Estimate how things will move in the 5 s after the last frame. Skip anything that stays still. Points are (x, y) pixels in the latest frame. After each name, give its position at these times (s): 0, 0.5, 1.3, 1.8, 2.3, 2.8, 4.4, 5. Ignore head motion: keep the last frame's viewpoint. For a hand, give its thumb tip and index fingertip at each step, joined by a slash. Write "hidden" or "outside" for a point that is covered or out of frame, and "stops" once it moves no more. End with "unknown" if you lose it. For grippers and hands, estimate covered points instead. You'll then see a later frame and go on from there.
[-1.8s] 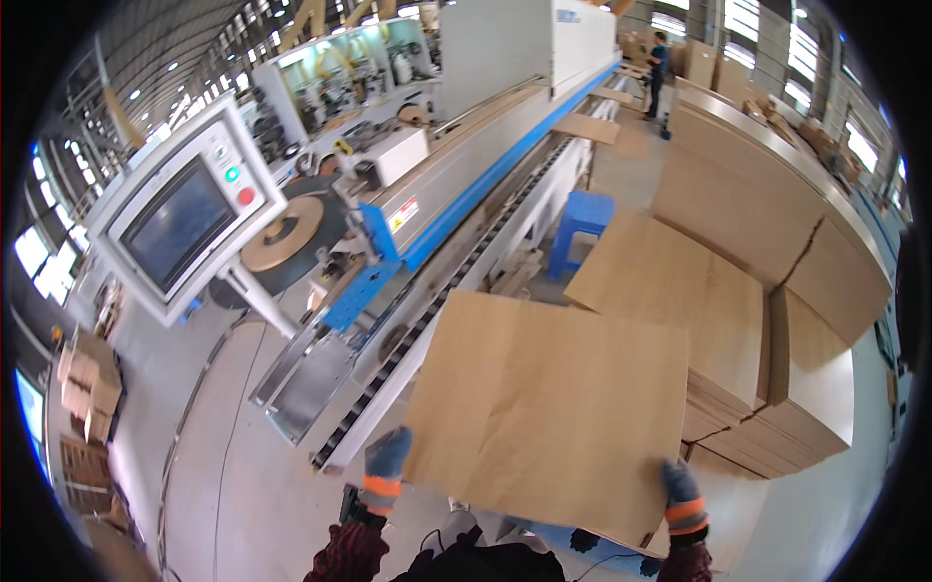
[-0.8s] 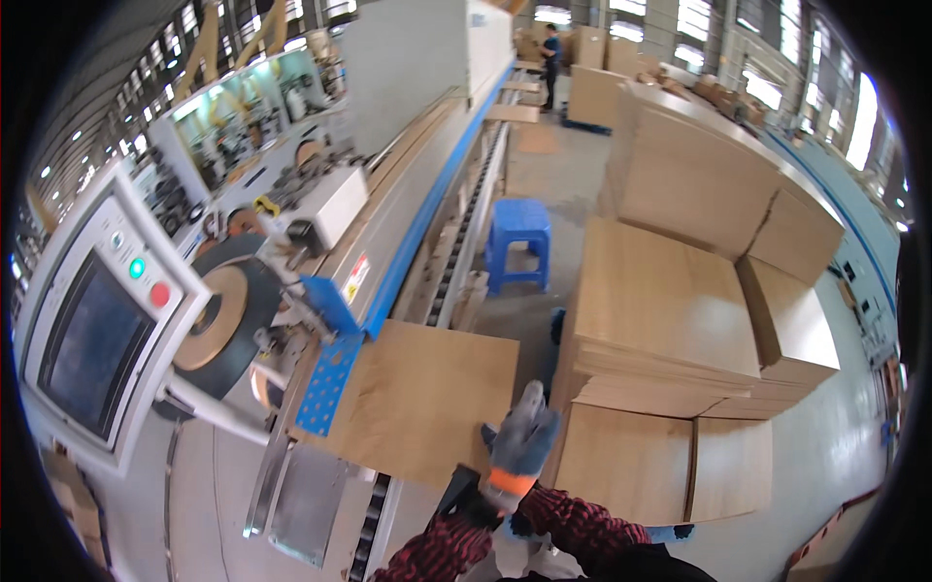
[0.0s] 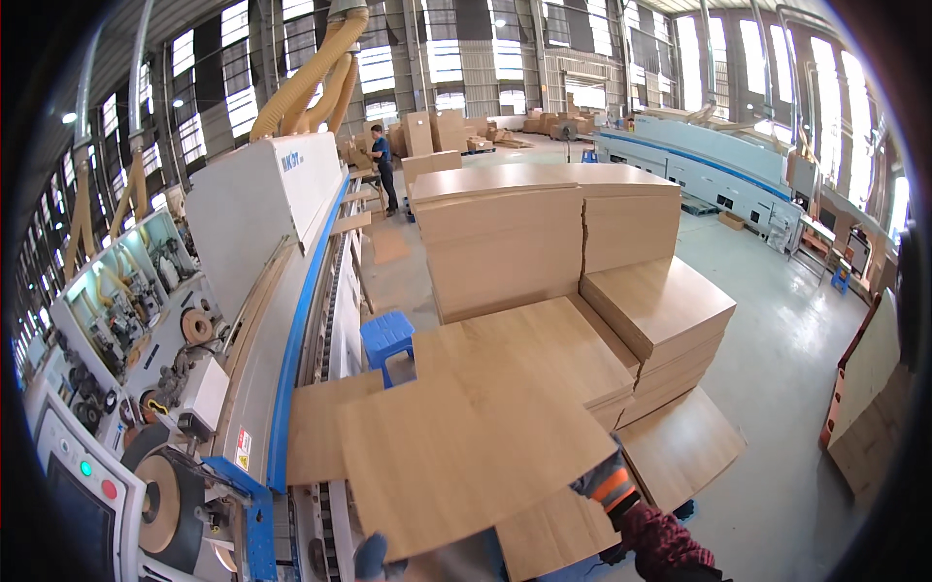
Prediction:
light wood panel: (469, 451) (405, 569) (343, 569) (345, 508) (343, 248) stops
light wood panel: (524, 354) (524, 354) (524, 354) (524, 354) (523, 362) (514, 357) (346, 523) (342, 259)
left hand: (371, 540)/(378, 526) outside outside (395, 556)/(376, 552) (444, 429)/(426, 429) (483, 416)/(451, 425) outside/(366, 577) (484, 434)/(460, 426)
right hand: (615, 434)/(564, 445) (486, 565)/(480, 562) (419, 555)/(416, 556) (398, 493)/(400, 496) (609, 357)/(624, 351) (607, 337)/(620, 345) (400, 555)/(399, 555) (459, 514)/(457, 509)

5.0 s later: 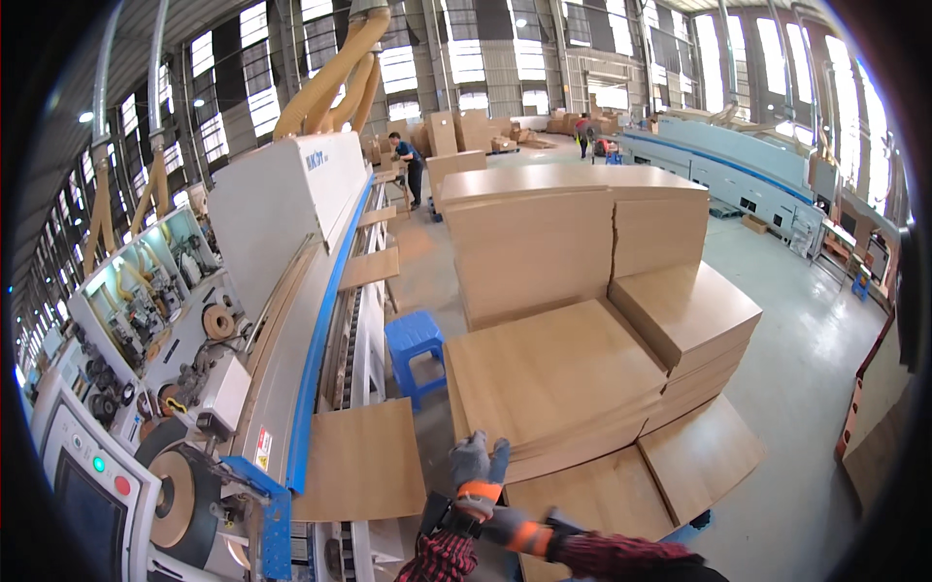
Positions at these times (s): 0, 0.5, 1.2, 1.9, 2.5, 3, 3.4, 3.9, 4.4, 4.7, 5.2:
light wood panel: (553, 371) (543, 369) (502, 508) outside (350, 504) (363, 223) stops
light wood panel: hidden hidden (543, 370) (543, 370) (541, 389) (554, 429) (473, 568) outside (323, 574) (325, 543) (338, 406)
left hand: (505, 442)/(480, 433) (507, 443)/(481, 443) outside outside (480, 463)/(475, 467) (492, 515)/(498, 499) outside outside outside outside (432, 495)/(420, 495)
right hand: (476, 522)/(473, 516) (626, 350)/(640, 355) (623, 485)/(622, 482) outside (410, 518)/(417, 516) (632, 440)/(602, 435) (577, 513)/(571, 511) outside (437, 568)/(433, 567) (420, 526)/(416, 527) (574, 456)/(558, 456)

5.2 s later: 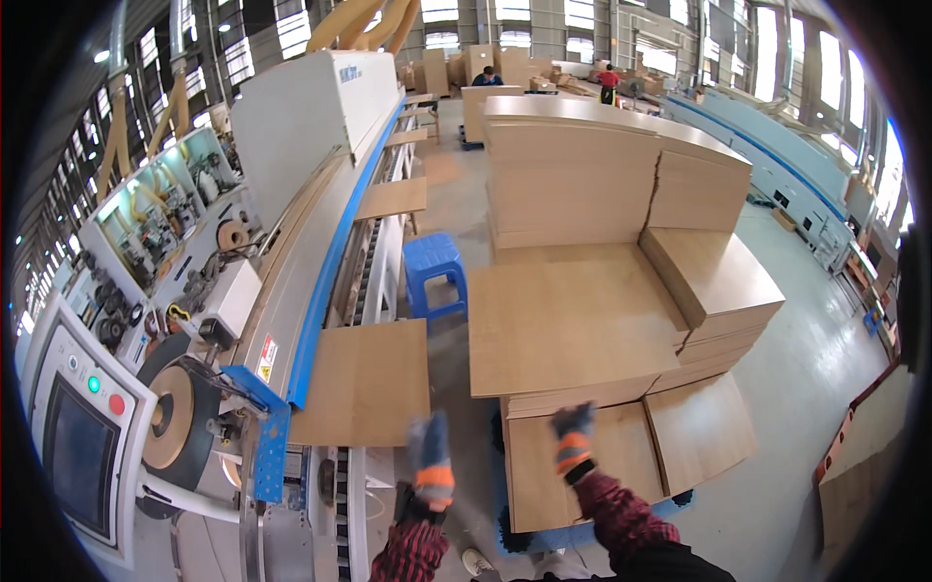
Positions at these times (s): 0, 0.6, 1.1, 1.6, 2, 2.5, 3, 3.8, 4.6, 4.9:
light wood panel: (571, 323) (497, 427) (371, 533) (340, 497) (354, 447) (376, 214) stops
light wood panel: hidden (582, 294) (582, 294) (582, 294) (582, 294) (587, 297) (586, 305) (403, 531) (341, 453) (359, 408)
left hand: (443, 419)/(430, 417) (419, 522)/(421, 506) outside (392, 561)/(395, 556) (384, 508)/(388, 502) (447, 426)/(449, 423) (500, 347)/(492, 346) outside (466, 453)/(467, 442) (500, 349)/(507, 352)
right hand: (588, 401)/(572, 398) (615, 426)/(612, 424) (480, 550)/(476, 545) (424, 543)/(426, 542) (413, 483)/(414, 486) (677, 313)/(689, 316) (655, 347)/(670, 352) (521, 509)/(517, 506) (434, 466)/(430, 469) (433, 412)/(428, 416)

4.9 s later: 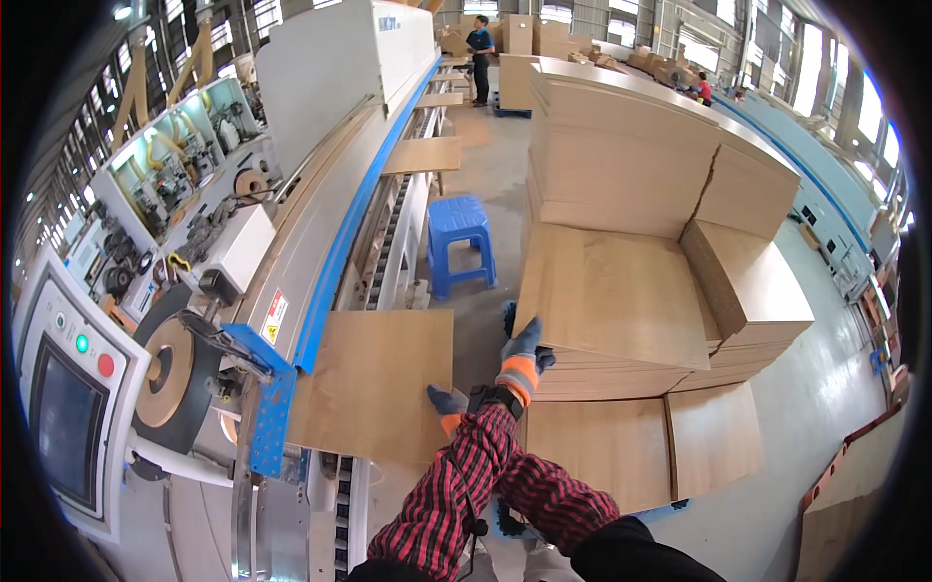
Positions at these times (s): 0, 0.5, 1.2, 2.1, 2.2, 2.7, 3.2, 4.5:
light wood panel: (371, 381) (437, 173) (437, 173) (437, 173) (437, 173) (437, 173) (437, 173) hidden
light wood panel: (615, 294) (551, 398) (348, 518) (366, 442) (375, 421) (422, 131) stops
light wood panel: hidden (620, 284) (620, 284) (620, 284) (620, 284) (613, 291) (602, 304) (359, 490)
left hand: (532, 327)/(537, 330) (454, 475)/(465, 461) (403, 576)/(409, 566) (374, 506)/(382, 490) (380, 483)/(386, 471) (446, 400)/(451, 399) (512, 323)/(500, 330) (365, 552)/(367, 545)
right hand: (451, 389)/(444, 392) (672, 419)/(657, 409) (451, 527)/(443, 520) (425, 459)/(422, 456) (456, 424)/(461, 414) (686, 314)/(707, 315) (674, 338)/(693, 346) (437, 529)/(442, 523)

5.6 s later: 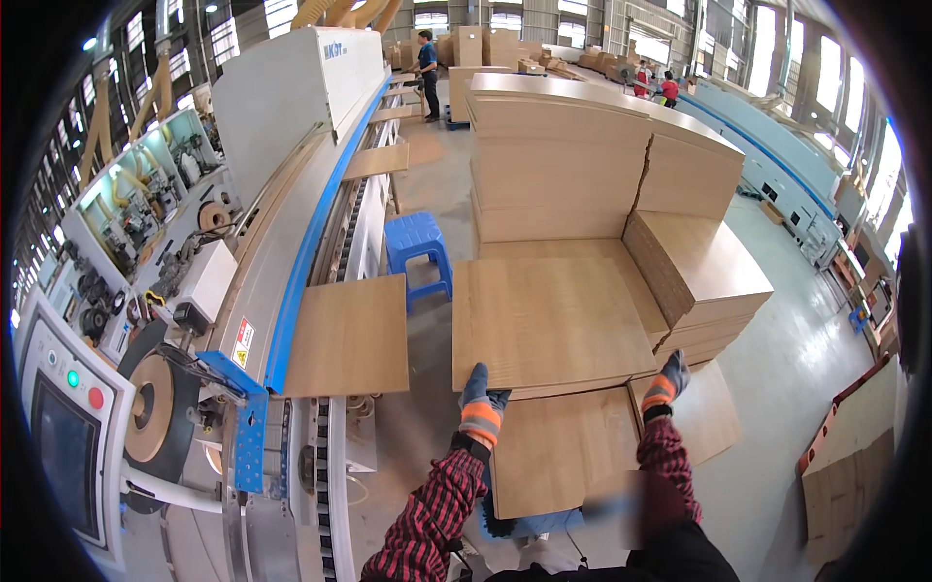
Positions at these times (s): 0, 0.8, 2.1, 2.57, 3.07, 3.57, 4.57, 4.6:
light wood panel: (550, 320) (362, 512) (348, 396) (379, 146) stops
light wood panel: (706, 256) (706, 256) (706, 256) (680, 282) (697, 267) (705, 281) (711, 306) (705, 311)
small stack of light wood panels: hidden hidden (704, 268) (677, 292) (687, 279) (681, 300) (694, 279) (694, 279)
left hand: (478, 368)/(481, 365) (382, 581)/(389, 570) (346, 443)/(354, 431) (546, 355)/(546, 354) (676, 296)/(647, 301) (637, 298)/(621, 296) (608, 336)/(607, 326) (601, 347)/(601, 336)
right hand: (677, 352)/(676, 356) (469, 519)/(467, 515) (657, 340)/(664, 340) (762, 297)/(756, 301) (762, 300)/(754, 308) (755, 346)/(754, 347) (759, 380)/(748, 385) (758, 381)/(745, 387)

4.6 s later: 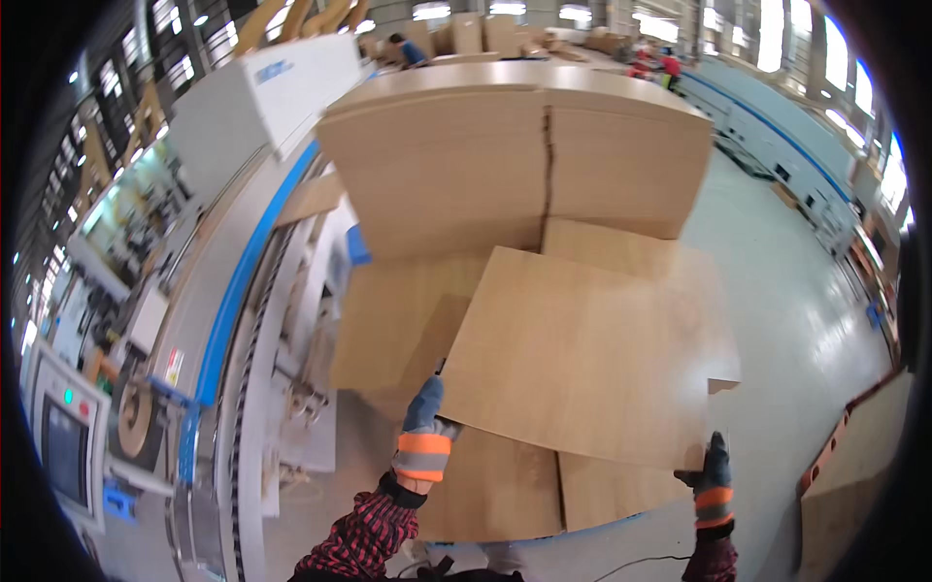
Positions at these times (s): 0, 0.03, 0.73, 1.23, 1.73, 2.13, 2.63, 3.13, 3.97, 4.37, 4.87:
light wood panel: (580, 356) (560, 367) (244, 536) (204, 475) (213, 413) (206, 360) stops
light wood panel: (408, 323) (408, 323) (408, 323) (408, 323) (402, 326) (391, 376) (302, 510) (231, 514) (241, 447) (256, 390) (254, 342)
small stack of light wood panels: (655, 271) (655, 271) (655, 271) (655, 271) (655, 271) (655, 271) (655, 271) (655, 271) (655, 271) (637, 305) (613, 297)
left hand: (434, 387)/(448, 370) (418, 401)/(435, 383) outside (220, 574)/(234, 547) (331, 370)/(344, 376) (311, 437)/(328, 450) (272, 581)/outside (265, 567)/(280, 552) (251, 494)/(264, 483) (251, 440)/(252, 439) (515, 313)/(504, 326)
right hand: (710, 430)/(695, 433) (707, 432)/(688, 437) (361, 544)/(361, 534) (300, 502)/(302, 499) (298, 450)/(297, 446) (533, 426)/(506, 432) (417, 485)/(416, 483) (307, 542)/(308, 538) (504, 395)/(508, 382) (730, 332)/(733, 350) (706, 339)/(719, 355)

